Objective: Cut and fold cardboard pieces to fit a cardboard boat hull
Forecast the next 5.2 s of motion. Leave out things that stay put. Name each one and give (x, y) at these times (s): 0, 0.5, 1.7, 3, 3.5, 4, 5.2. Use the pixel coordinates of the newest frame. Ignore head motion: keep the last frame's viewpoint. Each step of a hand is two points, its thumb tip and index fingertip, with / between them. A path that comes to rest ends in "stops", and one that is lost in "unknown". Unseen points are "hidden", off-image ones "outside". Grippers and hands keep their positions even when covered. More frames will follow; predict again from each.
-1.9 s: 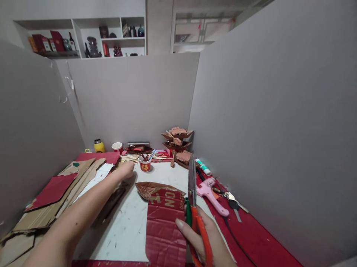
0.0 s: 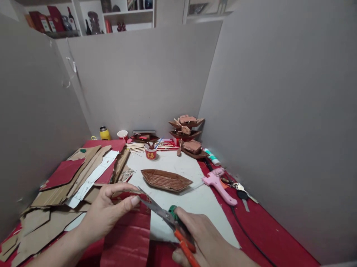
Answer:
red printed cardboard piece: (128, 234) (130, 234) (106, 259) (173, 224) (174, 213) (171, 219) (126, 188)
scissors with orange and green handles: (174, 227) (175, 229) (164, 238) (210, 198) (215, 197) (211, 197) (179, 213)
left hand: (142, 198)/(143, 195) (140, 201)/(141, 198) (125, 221)/(126, 223) outside/(136, 256) (138, 217)/(138, 195) outside/(180, 257) (130, 189)/(134, 192)
right hand: (178, 252)/(184, 236) (177, 251)/(185, 240) (165, 258)/(181, 248) (186, 206)/(185, 195) (190, 210)/(183, 199) (186, 210)/(185, 204) (186, 236)/(175, 225)

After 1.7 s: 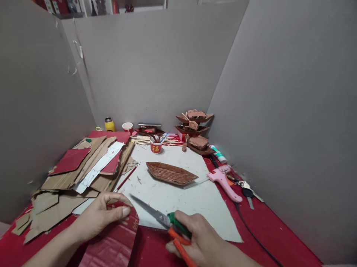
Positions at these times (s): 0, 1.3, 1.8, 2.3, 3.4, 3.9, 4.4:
red printed cardboard piece: (113, 241) (179, 214) (180, 204) (177, 210) (133, 177) (130, 180) (130, 180)
scissors with orange and green handles: (168, 226) (219, 192) (223, 191) (220, 191) (185, 205) (183, 212) (181, 218)
left hand: (132, 209)/(132, 210) (136, 263)/(142, 241) (143, 206)/(142, 185) outside/(185, 245) (137, 179)/(140, 182) (135, 183)/(136, 185) (134, 177)/(136, 178)
right hand: (168, 244)/(185, 236) (193, 198)/(192, 187) (196, 203)/(189, 192) (193, 202)/(192, 196) (192, 226)/(179, 215) unknown

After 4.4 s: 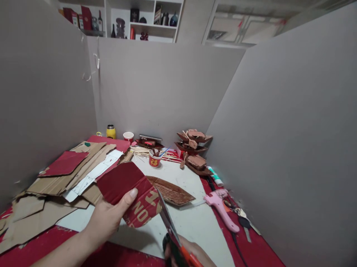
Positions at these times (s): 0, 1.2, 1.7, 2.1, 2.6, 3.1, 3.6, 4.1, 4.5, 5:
red printed cardboard piece: (129, 193) (133, 195) (137, 202) (137, 203) (142, 209) (144, 221) (145, 223) (150, 232) (148, 240) (143, 242)
scissors with orange and green handles: (177, 243) (178, 238) (178, 237) (179, 239) (179, 239) (177, 240) (176, 240) (177, 237) stops
left hand: (135, 190)/(136, 191) (138, 191)/(139, 189) (141, 197)/(144, 194) (141, 195)/(145, 190) (145, 202)/(149, 196) (143, 194)/(144, 190) (144, 195)/(145, 192) (150, 203)/(151, 202) (154, 210)/(153, 206) (151, 212)/(152, 207)
right hand: (171, 257)/(166, 259) (179, 258)/(182, 262) (177, 254)/(178, 256) (177, 256)/(186, 262) (176, 255)/(182, 260) (172, 257)/(178, 256) (171, 259)/(179, 263) (173, 260)/(182, 260) (173, 254)/(183, 258) (173, 253)/(182, 256)

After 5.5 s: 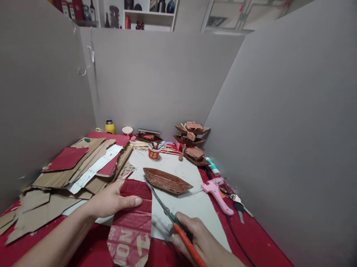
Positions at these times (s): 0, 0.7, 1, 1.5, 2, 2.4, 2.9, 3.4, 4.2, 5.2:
red printed cardboard piece: (132, 222) (128, 240) (146, 263) (163, 200) (126, 174) (132, 179) (134, 182) (134, 181) (128, 184) (132, 190)
scissors with orange and green handles: (172, 220) (181, 211) (174, 221) (206, 202) (182, 209) (178, 213) (178, 215) (179, 215) (174, 217) (176, 219)
left hand: (144, 200)/(144, 195) (148, 223)/(153, 223) (168, 263)/outside (172, 226)/(174, 239) (133, 177)/(138, 193) (138, 181)/(141, 210) (143, 185)/(145, 215) (142, 184)/(143, 214) (140, 185)/(138, 187) (142, 192)/(143, 191)
right hand: (170, 236)/(181, 241) (173, 228)/(184, 233) (166, 243)/(169, 241) (183, 204)/(186, 208) (184, 234)/(172, 223) (180, 237)/(173, 225) (186, 239)/(171, 230) (180, 231)/(181, 236) (172, 231)/(179, 236) (173, 234)/(182, 238)

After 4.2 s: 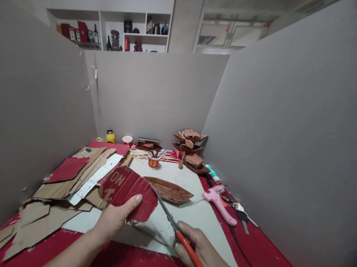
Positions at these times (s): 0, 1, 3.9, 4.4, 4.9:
red printed cardboard piece: (128, 193) (132, 199) (140, 217) (146, 211) (152, 205)
scissors with orange and green handles: (175, 228) (177, 231) (250, 219) (249, 214) (242, 212)
left hand: (140, 194)/(138, 196) (142, 201)/(143, 201) (145, 221)/(147, 216) unknown
right hand: (173, 243)/(181, 248) (174, 246)/(184, 251) (259, 224)/(264, 237) (255, 224)/(259, 231) (246, 222)/(255, 231)

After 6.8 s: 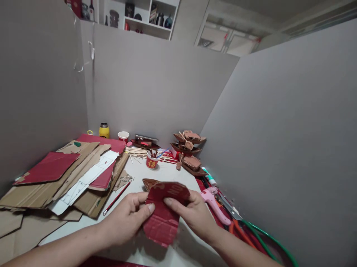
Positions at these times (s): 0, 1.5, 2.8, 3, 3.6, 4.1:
red printed cardboard piece: (165, 211) (172, 197) (170, 199) (170, 200) (169, 199) (165, 196)
brown cardboard boat hull: (153, 184) (163, 204) (165, 196) (165, 194) (163, 192) (162, 196)
left hand: (160, 205)/(167, 212) (149, 210)/(157, 214) (168, 189)/(160, 192) (169, 189)/(160, 192) (154, 190)/(161, 187) (152, 200)/(159, 195)
right hand: (165, 200)/(158, 190) (175, 200)/(163, 182) (170, 212)/(163, 186) (169, 221)/(161, 188) (168, 215)/(160, 186) (167, 206)/(161, 181)

